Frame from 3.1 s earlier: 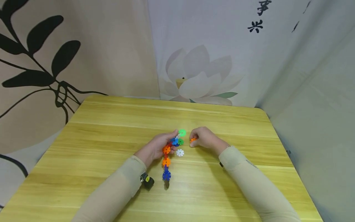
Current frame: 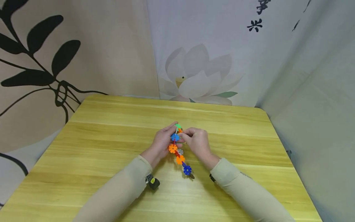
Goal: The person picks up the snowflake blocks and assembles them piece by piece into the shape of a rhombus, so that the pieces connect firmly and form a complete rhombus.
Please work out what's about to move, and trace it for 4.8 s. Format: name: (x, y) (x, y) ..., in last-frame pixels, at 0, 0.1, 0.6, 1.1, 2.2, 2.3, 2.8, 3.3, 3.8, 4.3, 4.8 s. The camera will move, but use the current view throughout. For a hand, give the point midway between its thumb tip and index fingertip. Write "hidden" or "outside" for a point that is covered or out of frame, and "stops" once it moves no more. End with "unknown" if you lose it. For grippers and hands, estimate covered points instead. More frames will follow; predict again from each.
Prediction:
multicolored snowflake block chain: (175, 150) (172, 151) (168, 153) (167, 153) (171, 153) (170, 154) (174, 154) (168, 151) stops
orange snowflake block: (180, 131) (179, 132) (174, 135) (174, 135) (177, 135) (178, 135) hidden hidden hidden hidden hidden
green snowflake block: hidden hidden (178, 141) (181, 138) (179, 138) (180, 138) (183, 138) (176, 134) stops
white snowflake block: (181, 152) (181, 152) (181, 152) (181, 152) (181, 152) (181, 152) (181, 152) (181, 152) (182, 151) (183, 142) (182, 140)
left hand: (174, 124) (172, 126) (169, 130) (170, 132) (175, 132) (175, 132) (177, 132) (170, 129) (170, 130) (170, 128) (169, 124)
right hand: (177, 134) (177, 134) (175, 138) (178, 140) (177, 140) (177, 140) (180, 138) (177, 144) (176, 154) (180, 143) (180, 142)

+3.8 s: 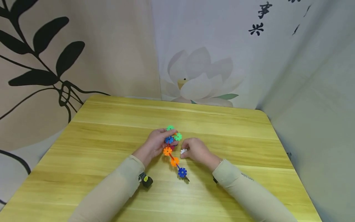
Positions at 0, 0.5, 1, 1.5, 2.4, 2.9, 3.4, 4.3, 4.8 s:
multicolored snowflake block chain: (170, 152) (170, 152) (171, 150) (172, 150) (176, 149) (176, 149) (176, 145) stops
white snowflake block: (184, 151) (185, 142) (185, 141) (185, 139) (186, 137) stops
left hand: (172, 130) (172, 128) (171, 125) (173, 124) (174, 124) (174, 124) (174, 121) (175, 122) (176, 123)
right hand: (178, 154) (182, 144) (182, 143) (182, 142) (183, 141) (183, 140) stops

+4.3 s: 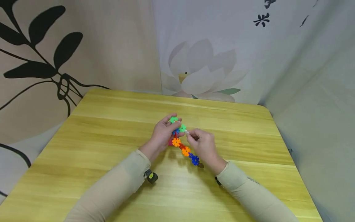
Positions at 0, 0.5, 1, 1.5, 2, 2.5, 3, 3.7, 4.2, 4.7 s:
multicolored snowflake block chain: (177, 142) (179, 142) (179, 142) (176, 143) (172, 142) (169, 143) (171, 144) (172, 143) (175, 142) (175, 142)
green snowflake block: (183, 128) (184, 130) (183, 129) (182, 127) (176, 126) (173, 127) (174, 129) (175, 129) (175, 125) (176, 124)
white snowflake block: (187, 132) (187, 132) (186, 132) (186, 131) (181, 129) (178, 130) (179, 132) (179, 131) (181, 130) (181, 129)
dark blue snowflake block: (175, 139) (175, 139) (175, 139) (175, 139) (175, 139) (177, 138) (183, 133) stops
dark blue snowflake block: hidden hidden hidden hidden hidden (179, 136) (189, 135) (186, 136) (188, 133) (187, 131)
left hand: (176, 118) (176, 119) (175, 120) (174, 118) (169, 119) (166, 121) (169, 123) (169, 119) (175, 123) (175, 122)
right hand: (183, 134) (185, 134) (183, 133) (182, 131) (184, 133) (174, 140) (186, 136) (184, 135) (186, 132) (185, 130)

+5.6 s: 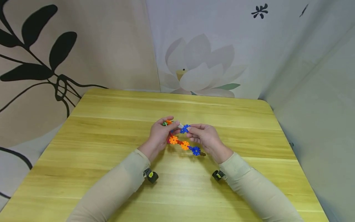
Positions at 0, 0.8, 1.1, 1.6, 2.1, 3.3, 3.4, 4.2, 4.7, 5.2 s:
green snowflake block: hidden (177, 124) (176, 124) (175, 123) (175, 123) (175, 121) (176, 121) (177, 121) (171, 122) (170, 124)
left hand: (173, 119) (176, 121) (176, 121) (175, 120) (174, 120) (173, 116) (174, 116) (172, 115) (167, 116) (166, 122)
right hand: (185, 127) (185, 129) (184, 130) (182, 129) (182, 129) (187, 124) (187, 124) (184, 127) (184, 127) (183, 134)

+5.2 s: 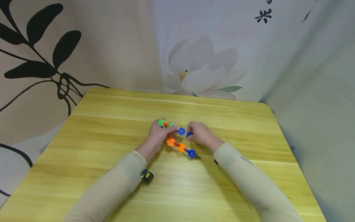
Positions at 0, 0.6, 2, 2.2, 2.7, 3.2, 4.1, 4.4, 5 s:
multicolored snowflake block chain: (172, 141) (174, 142) (179, 146) (179, 148) (182, 152) (184, 149) (181, 152) (180, 149) (180, 148)
green snowflake block: (172, 125) (172, 126) (176, 135) (175, 136) (176, 140) (177, 137) (174, 140) (173, 137) (171, 136)
white snowflake block: (177, 129) (179, 130) (180, 136) (180, 137) (181, 140) (182, 136) (179, 139) (178, 136) (176, 135)
dark blue snowflake block: (181, 131) (183, 131) (185, 137) (185, 137) (186, 141) (187, 135) (182, 137) (181, 133) (180, 133)
dark blue snowflake block: (189, 134) (188, 136) (192, 135) (192, 136) (191, 136) (195, 135) (194, 135) (197, 128) (192, 126)
left hand: (168, 122) (170, 126) (169, 132) (170, 136) (175, 139) (177, 136) (178, 139) (175, 137) (175, 134)
right hand: (185, 135) (186, 138) (189, 136) (189, 136) (189, 136) (194, 133) (192, 133) (195, 127) (191, 126)

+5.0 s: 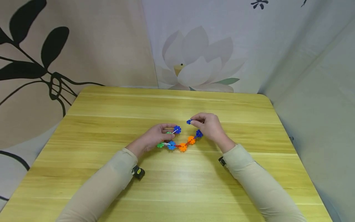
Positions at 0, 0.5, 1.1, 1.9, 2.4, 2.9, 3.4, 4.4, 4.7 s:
multicolored snowflake block chain: (177, 145) (177, 145) (177, 144) (177, 144) (177, 145) (177, 144) (178, 144) (175, 147) (170, 139)
dark blue snowflake block: (177, 129) (177, 130) (177, 129) (177, 130) (177, 130) (177, 129) (177, 129) (174, 135) (167, 127)
dark blue snowflake block: (189, 121) (187, 126) (185, 129) (183, 130) (183, 130) (183, 130) (182, 130) (181, 135) (173, 127)
left hand: (172, 131) (173, 130) (172, 129) (172, 130) (172, 130) (172, 129) (172, 129) (168, 134) (161, 128)
right hand: (187, 121) (185, 126) (183, 130) (183, 131) (182, 131) (182, 131) (181, 131) (183, 125) (187, 120)

